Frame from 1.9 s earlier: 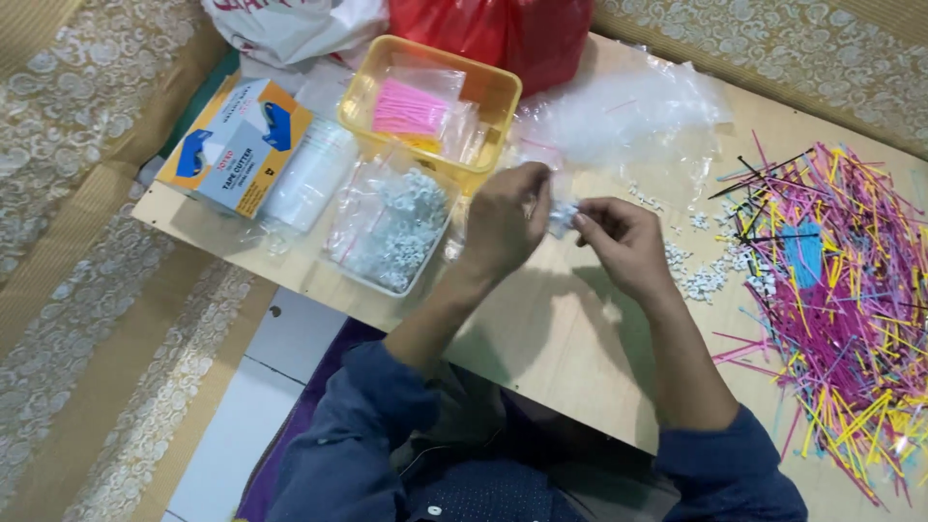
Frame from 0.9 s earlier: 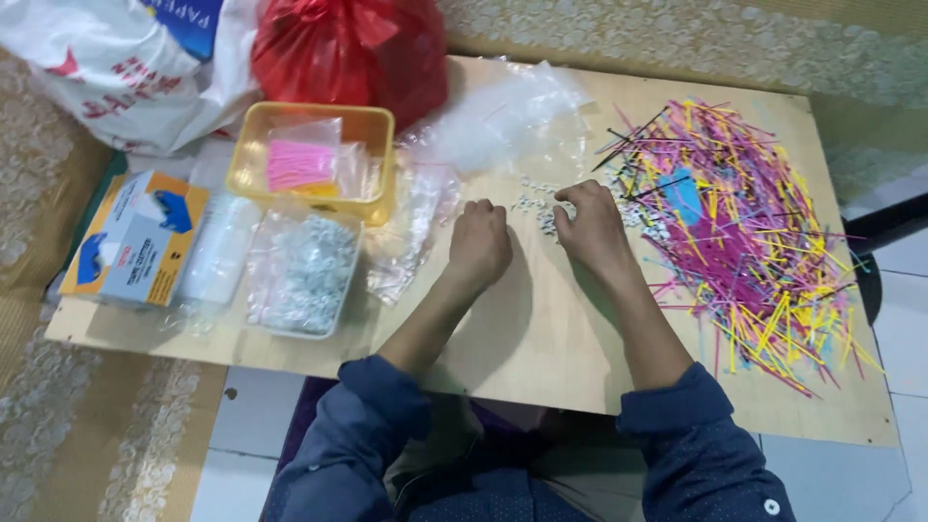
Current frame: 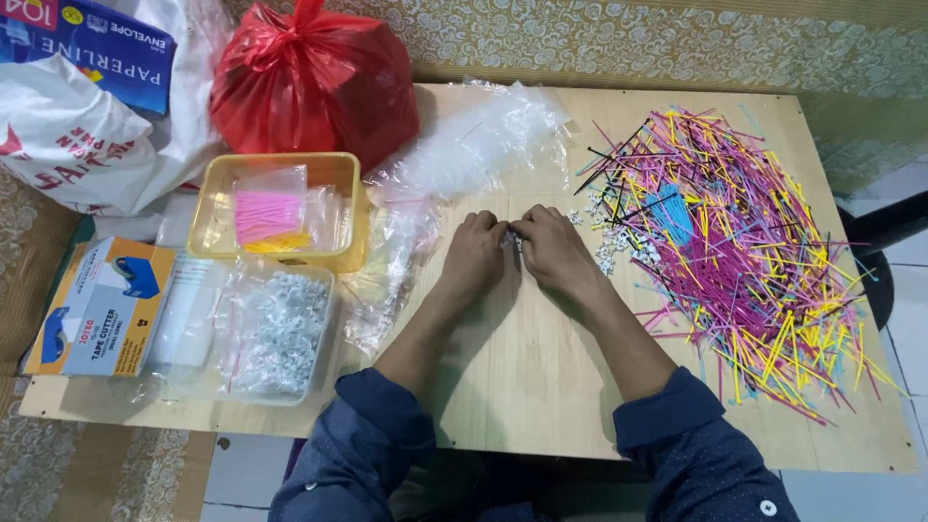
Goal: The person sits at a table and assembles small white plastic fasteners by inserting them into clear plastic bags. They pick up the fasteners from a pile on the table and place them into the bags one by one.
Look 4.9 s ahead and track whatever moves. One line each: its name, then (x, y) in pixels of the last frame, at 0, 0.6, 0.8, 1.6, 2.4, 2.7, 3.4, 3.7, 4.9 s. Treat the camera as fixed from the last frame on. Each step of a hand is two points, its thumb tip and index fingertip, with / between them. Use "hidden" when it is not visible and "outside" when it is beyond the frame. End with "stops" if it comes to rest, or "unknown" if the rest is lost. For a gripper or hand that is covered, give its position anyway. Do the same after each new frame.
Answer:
small bunch of white plastic clips: (512, 238) (532, 259) (528, 260) (527, 265) (531, 273) (526, 277) (522, 287) stops
left hand: (493, 241)/(506, 231) (502, 257)/(520, 231) (505, 266)/(527, 243) (506, 280)/(520, 254) (505, 286)/(517, 259) (499, 264)/(519, 240) (497, 277)/(512, 265) (505, 263)/(518, 253) (500, 299)/(514, 268)
right hand: (530, 241)/(513, 238) (545, 282)/(538, 256) (547, 275)/(534, 257) (550, 278)/(545, 263) (555, 273)/(545, 262) (555, 274)/(545, 265) (557, 269)/(545, 257) (547, 275)/(534, 267) (540, 292)/(525, 269)

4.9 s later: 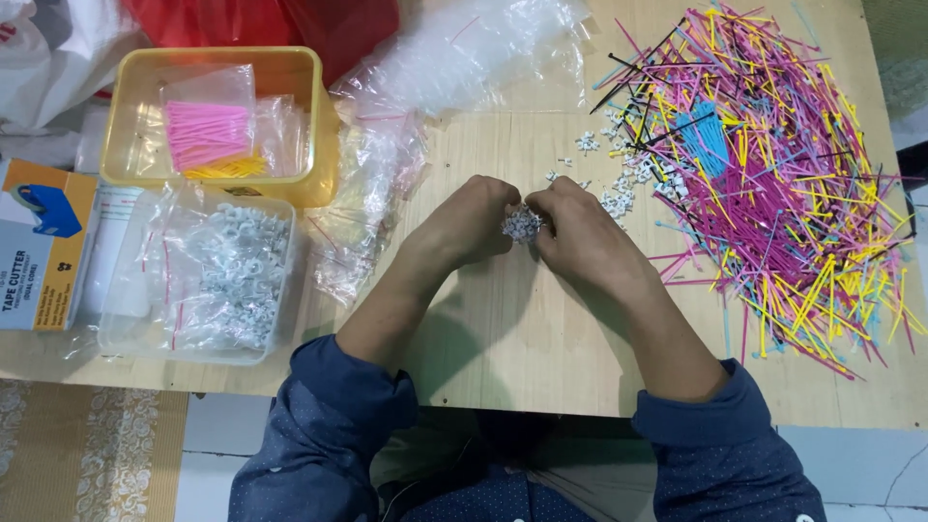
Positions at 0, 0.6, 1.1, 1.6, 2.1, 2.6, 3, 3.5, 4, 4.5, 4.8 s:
small clear zip bag with red seal line: hidden hidden hidden hidden hidden hidden (470, 139) (512, 150) (556, 180) (543, 186) (536, 186)
left hand: (498, 241)/(515, 204) (506, 259)/(515, 201) (506, 250)/(517, 209) (500, 221)/(511, 189) (463, 186)/(451, 157) (368, 170)/(365, 165) (494, 150)/(466, 134) (513, 133)/(512, 137) (534, 202)/(573, 124) (544, 204)/(558, 138) (548, 203)/(553, 138)
right hand: (548, 233)/(530, 204) (558, 238)/(548, 204) (539, 245)/(533, 217) (577, 201)/(568, 178) (540, 227)/(528, 196) (522, 213)/(515, 195) (520, 204)/(519, 181) (538, 183)/(534, 167) (551, 174)/(551, 185) (561, 157)/(550, 182) (556, 171)/(546, 182)

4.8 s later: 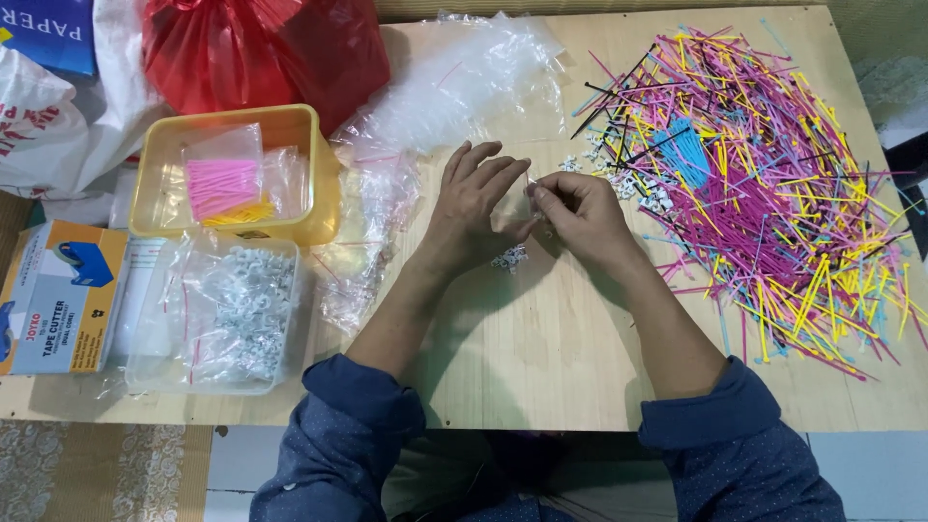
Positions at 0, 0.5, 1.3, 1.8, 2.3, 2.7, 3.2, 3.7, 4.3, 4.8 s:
small clear zip bag with red seal line: (519, 207) (515, 207) (507, 201) (505, 207) (483, 190) (483, 192) (481, 194) (506, 207) (512, 215) (494, 194)
left hand: (534, 222)/(530, 162) (526, 221)/(530, 175) (523, 215)/(517, 172) (523, 216)/(521, 182) (498, 197)/(491, 159) (496, 209)/(493, 160) (495, 213)/(492, 165) (523, 224)/(518, 179) (544, 230)/(535, 187) (514, 212)/(507, 172)
right hand: (535, 192)/(528, 203) (529, 197)/(540, 191) (534, 209)/(514, 179) (531, 220)/(509, 191) (516, 254)/(494, 224) (520, 269)/(495, 267) (510, 264)/(495, 259) (541, 193)/(538, 178) (540, 195)/(522, 183) (532, 246)/(518, 242)

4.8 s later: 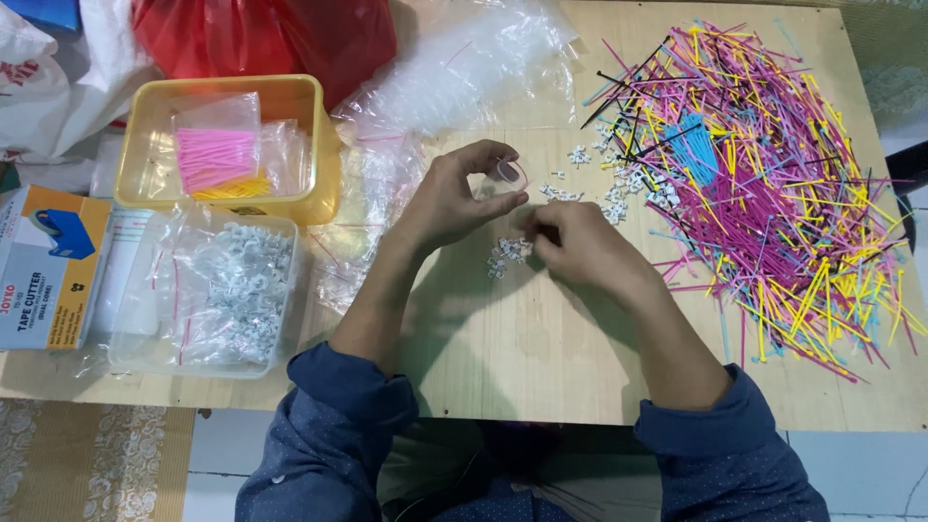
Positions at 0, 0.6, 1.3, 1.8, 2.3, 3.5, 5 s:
small clear zip bag with red seal line: (503, 181) (502, 183) (495, 181) (491, 178) (486, 177) (521, 209) (485, 209)
small bunch of white plastic clips: (508, 255) (508, 255) (503, 256) (500, 273) (495, 275) (534, 212) hidden
left hand: (523, 201)/(517, 159) (518, 202)/(514, 162) (514, 199)/(509, 157) (510, 196)/(503, 155) (505, 197)/(500, 154) (529, 228)/(532, 184) (478, 221)/(499, 184)
right hand: (537, 237)/(523, 232) (543, 233)/(526, 227) (488, 279)/(504, 235) (497, 281)/(490, 258) (512, 271)/(504, 277) (550, 201)/(539, 179) (538, 274)/(519, 216)

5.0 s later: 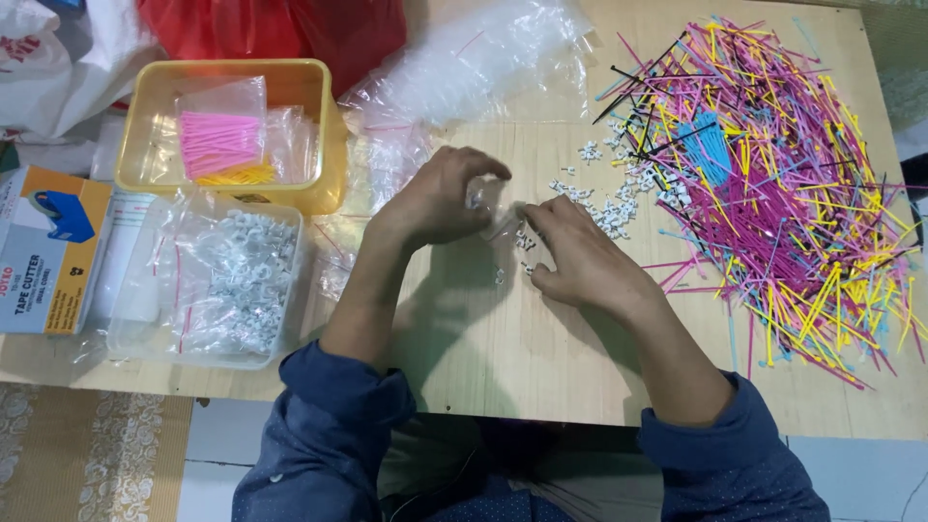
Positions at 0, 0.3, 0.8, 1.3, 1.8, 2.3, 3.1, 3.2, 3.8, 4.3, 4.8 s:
small clear zip bag with red seal line: (492, 203) (499, 221) (501, 225) (492, 210) (496, 205) (496, 200) (491, 200) (490, 200) (496, 205) (508, 205) (497, 199)
left hand: (484, 215)/(506, 177) (471, 234)/(504, 203) (485, 241)/(498, 214) (493, 229)/(498, 189) (496, 227)/(503, 199) (488, 219)/(492, 185) (489, 230)/(491, 189) (492, 230)/(490, 189) (498, 230)/(495, 190) (510, 231)/(516, 191) (506, 223)/(508, 190)
right hand: (544, 271)/(526, 211) (538, 261)/(527, 222) (508, 270)/(513, 233) (507, 245)/(499, 202) (524, 244)/(500, 215) (504, 255)/(504, 237) (520, 270)/(512, 266) (516, 266)/(511, 265) (515, 243)/(516, 240) (530, 197)/(522, 181) (509, 260)/(503, 254)

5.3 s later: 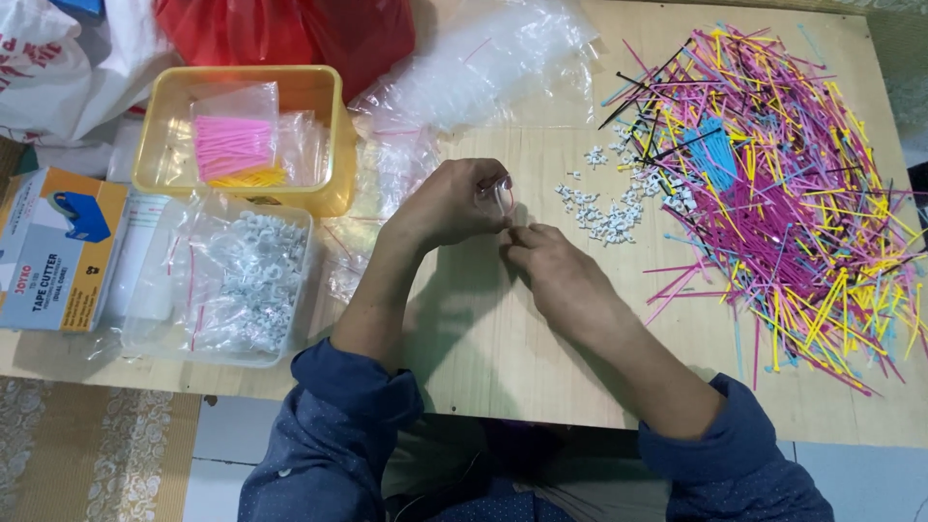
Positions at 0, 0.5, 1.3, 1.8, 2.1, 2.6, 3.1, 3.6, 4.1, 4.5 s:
small clear zip bag with red seal line: (499, 200) (502, 203) (532, 214) (510, 201) (506, 195) (518, 207) (524, 202) stops
left hand: (507, 222)/(506, 192) (507, 227)/(507, 194) (536, 245)/(540, 203) (521, 225)/(523, 194) (513, 219)/(515, 190) (524, 232)/(528, 196) (533, 228)/(539, 194) stops
right hand: (535, 269)/(506, 258) (523, 257)/(520, 263) (557, 210)/(545, 193) (558, 211)/(556, 198) (524, 255)/(515, 257) (559, 204)/(556, 194) (580, 194)/(580, 175) (562, 206)/(557, 197) (561, 204)/(566, 205) (564, 182)/(557, 174)

